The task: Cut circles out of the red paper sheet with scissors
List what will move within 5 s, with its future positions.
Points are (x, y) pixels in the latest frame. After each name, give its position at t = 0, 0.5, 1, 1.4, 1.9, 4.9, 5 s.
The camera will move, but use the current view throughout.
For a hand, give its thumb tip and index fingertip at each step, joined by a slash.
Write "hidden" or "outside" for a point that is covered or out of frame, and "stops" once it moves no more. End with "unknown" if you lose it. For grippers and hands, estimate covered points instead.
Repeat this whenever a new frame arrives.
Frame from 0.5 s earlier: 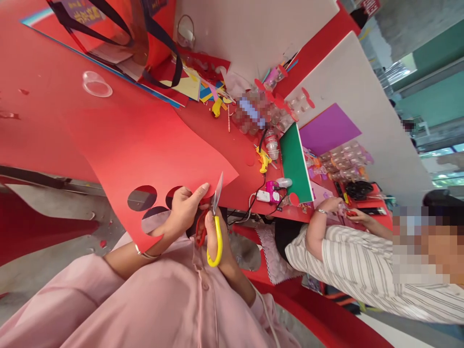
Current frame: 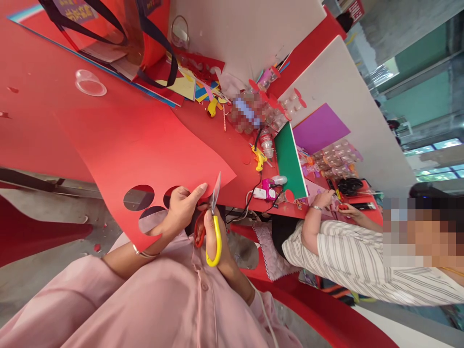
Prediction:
red paper sheet with circular holes: (145, 159) (148, 158) (149, 156) (149, 157) (148, 156) (198, 163) (198, 164)
left hand: (207, 185)/(201, 199) (208, 184)/(202, 199) (207, 185)/(202, 197) (208, 185)/(202, 198) (206, 181)/(198, 197) (217, 182)/(204, 191) (217, 188)/(202, 196)

